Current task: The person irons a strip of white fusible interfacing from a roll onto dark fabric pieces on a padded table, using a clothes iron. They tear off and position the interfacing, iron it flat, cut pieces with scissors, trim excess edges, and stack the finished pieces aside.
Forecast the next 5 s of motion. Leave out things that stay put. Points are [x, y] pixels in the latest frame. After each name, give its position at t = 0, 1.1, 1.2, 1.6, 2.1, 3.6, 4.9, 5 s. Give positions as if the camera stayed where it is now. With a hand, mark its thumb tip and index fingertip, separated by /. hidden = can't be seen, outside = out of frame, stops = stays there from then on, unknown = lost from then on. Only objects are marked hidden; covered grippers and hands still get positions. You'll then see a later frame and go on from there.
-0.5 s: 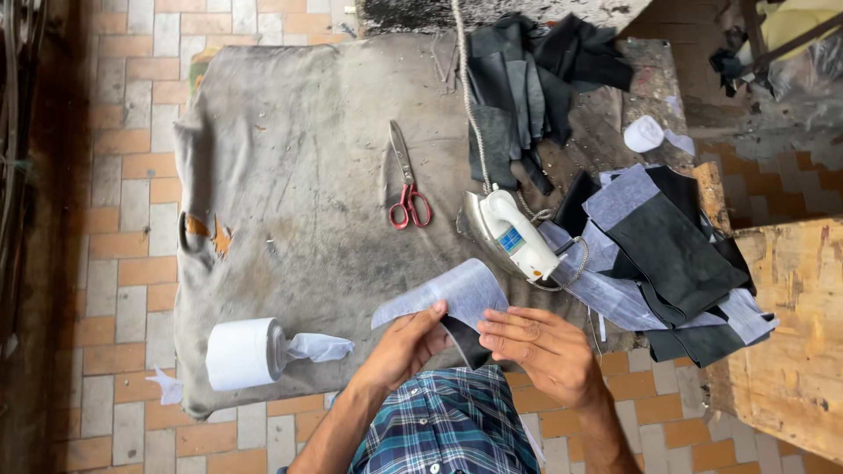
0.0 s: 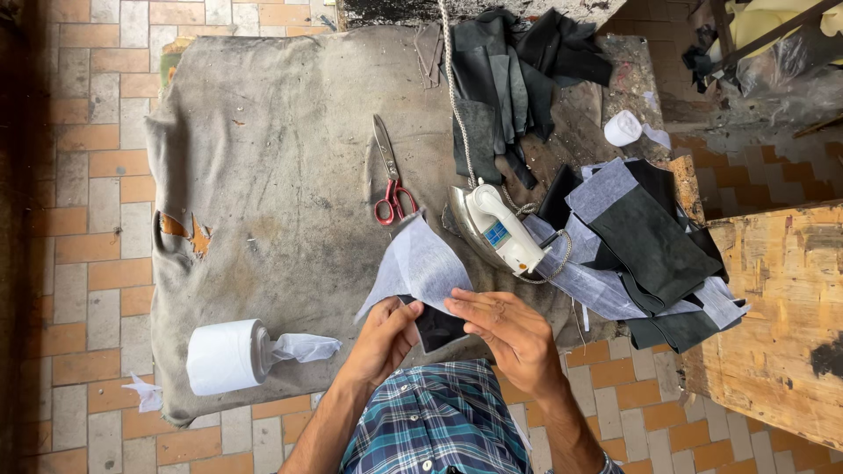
dark fabric piece with white interfacing: [420, 278] [425, 298] [431, 312] [428, 310] [424, 317] [666, 258] [660, 246] [660, 246]
dark rectangular fabric strip: [476, 138] [476, 138] [476, 138] [476, 138] [476, 138] [476, 138] [567, 17] [548, 29]
left hand: [413, 301]/[411, 317] [418, 311]/[439, 269] [421, 307]/[445, 283] [389, 363]/[401, 375] [350, 338]/[338, 332] [357, 370]/[370, 311] [382, 364]/[380, 326] [392, 332]/[381, 287]
right hand: [467, 324]/[456, 302] [436, 352]/[435, 326] [462, 322]/[458, 312] [471, 276]/[452, 272] [478, 313]/[477, 312] [683, 326]/[708, 341] [583, 21]/[581, 24] [561, 52]/[562, 57]

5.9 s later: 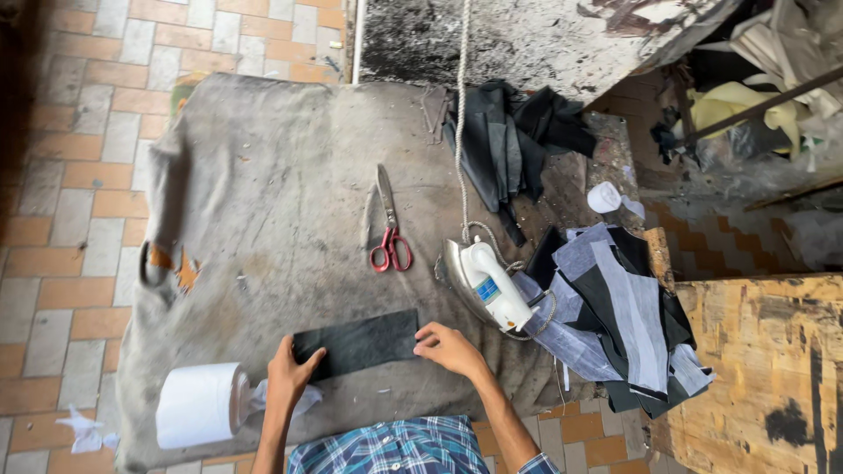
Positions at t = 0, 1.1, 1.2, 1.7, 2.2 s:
dark tapered fabric strip: hidden [529, 175] [522, 198] [386, 404] [307, 320]
left hand: [323, 347]/[298, 348] [335, 346]/[314, 331] [336, 346]/[309, 325] [374, 416]/[363, 395] [273, 370]/[294, 334]
right hand: [416, 349]/[417, 336] [553, 165]/[556, 160] [544, 181]/[544, 167] [418, 376]/[411, 364] [430, 328]/[428, 322]

